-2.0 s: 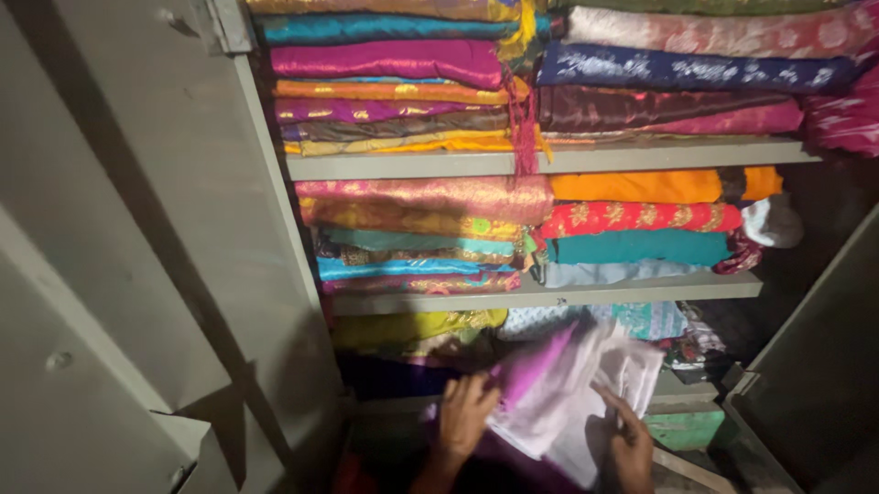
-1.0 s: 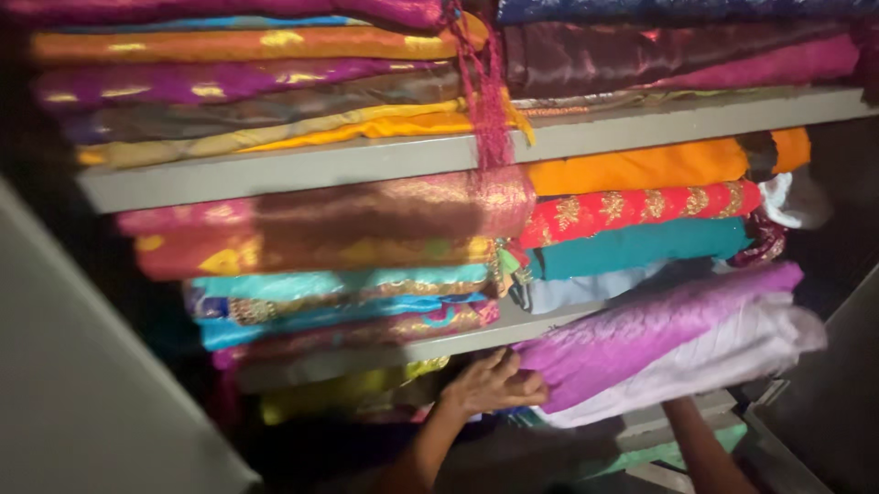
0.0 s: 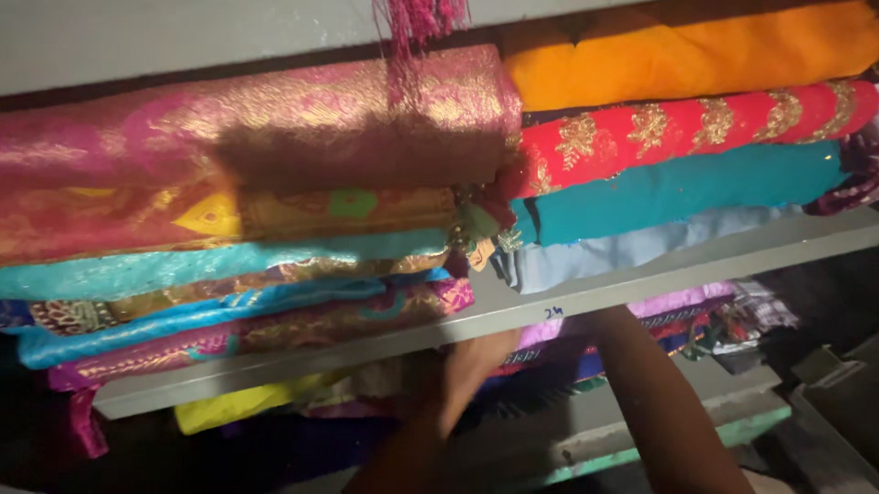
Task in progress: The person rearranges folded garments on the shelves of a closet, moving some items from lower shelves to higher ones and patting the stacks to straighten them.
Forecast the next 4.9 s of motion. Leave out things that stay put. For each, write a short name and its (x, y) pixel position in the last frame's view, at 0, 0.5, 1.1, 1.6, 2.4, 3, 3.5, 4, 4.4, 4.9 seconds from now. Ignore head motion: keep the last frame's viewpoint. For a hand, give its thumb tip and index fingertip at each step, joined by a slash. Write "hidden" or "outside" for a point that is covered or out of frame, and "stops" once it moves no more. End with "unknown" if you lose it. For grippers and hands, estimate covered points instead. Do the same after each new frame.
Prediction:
lilac and white folded sari: (604, 313) (595, 303) (551, 343) (671, 418) stops
left hand: (496, 284)/(488, 275) (485, 265)/(471, 255) (536, 347)/(498, 286) (572, 426)/(605, 380) (612, 249)/(701, 150) (540, 13)/(542, 4) (531, 18)/outside outside outside (536, 124)/(563, 7)
right hand: (527, 255)/(534, 227) (552, 328)/(550, 284) (548, 314)/(562, 261) (679, 449)/(672, 364) (839, 359)/outside (664, 27)/outside (633, 6)/outside outside outside (634, 94)/(636, 10)

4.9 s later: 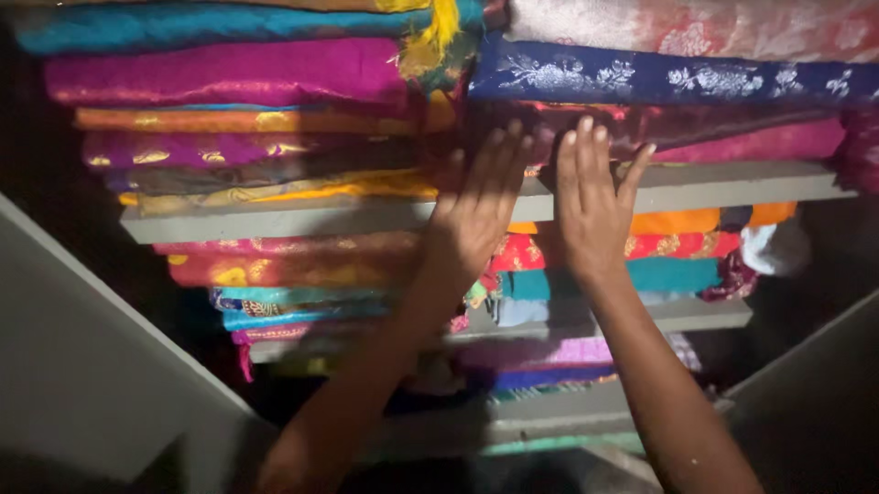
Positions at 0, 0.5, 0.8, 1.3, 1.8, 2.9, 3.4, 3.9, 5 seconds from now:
left hand: (508, 189)/(523, 135) (502, 253)/(518, 198) (546, 250)/(533, 179) unknown
right hand: (573, 176)/(572, 133) (576, 237)/(579, 183) (624, 249)/(710, 128) unknown

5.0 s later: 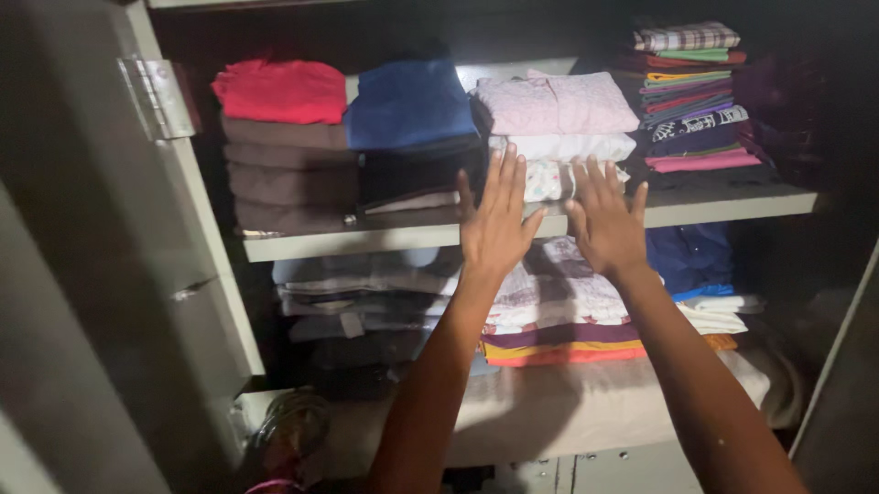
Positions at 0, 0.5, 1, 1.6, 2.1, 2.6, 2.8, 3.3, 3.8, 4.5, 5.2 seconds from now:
left hand: (544, 209)/(522, 157) (547, 260)/(505, 213) (553, 380)/(524, 328) outside/(579, 453) outside outside outside outside outside outside outside
right hand: (569, 204)/(578, 161) (554, 246)/(569, 193) (563, 356)/(584, 307) (613, 487)/(639, 435) outside outside outside outside outside outside outside

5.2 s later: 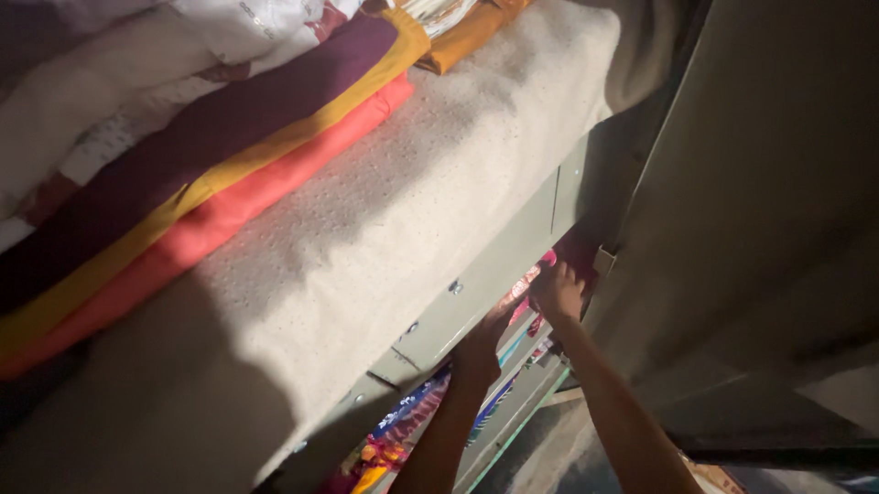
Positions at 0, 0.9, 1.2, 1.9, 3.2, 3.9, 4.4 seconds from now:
bright pink cloth with white pattern: (548, 262) (534, 443) (536, 456) (534, 437) outside (574, 483) (551, 481)
left hand: (492, 340)/(508, 304) (518, 402)/(514, 353) (534, 480)/(527, 403) (508, 394)/(492, 350) outside/(561, 413) (499, 390)/(499, 396) (508, 411)/(517, 397)
right hand: (535, 280)/(556, 266) (565, 418)/(548, 401) (534, 436)/(521, 428) (653, 430)/(630, 401) (646, 444)/(603, 419) (618, 493)/(600, 418) (604, 436)/(585, 394)

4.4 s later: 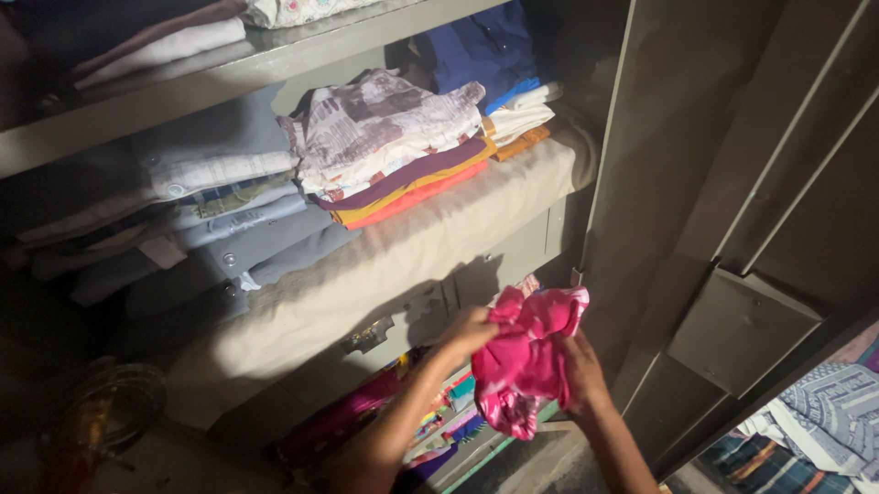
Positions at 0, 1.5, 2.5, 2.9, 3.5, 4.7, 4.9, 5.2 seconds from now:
bright pink cloth with white pattern: (527, 357) (563, 302) (568, 373) (542, 346) hidden (530, 302) stops
left hand: (503, 328)/(509, 324) (514, 321)/(545, 337) (567, 401)/(565, 377) (530, 407)/(532, 362) (497, 322)/(507, 301) (508, 334)/(501, 297) (489, 334)/(476, 292) (462, 335)/(441, 283)
right hand: (562, 333)/(552, 316) (592, 260)/(606, 207) (578, 373)/(590, 364) (532, 370)/(526, 360) (528, 285)/(523, 266) (511, 335)/(518, 297) (494, 327)/(506, 286) (477, 315)/(490, 263)

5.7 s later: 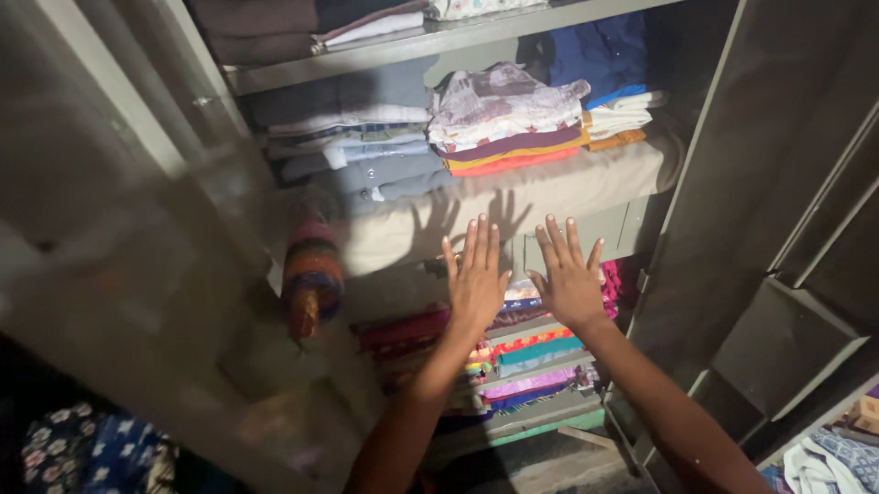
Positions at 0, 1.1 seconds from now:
left hand: (511, 274)/(492, 227) (553, 313)/(538, 255)
right hand: (528, 274)/(541, 226) (580, 290)/(602, 232)

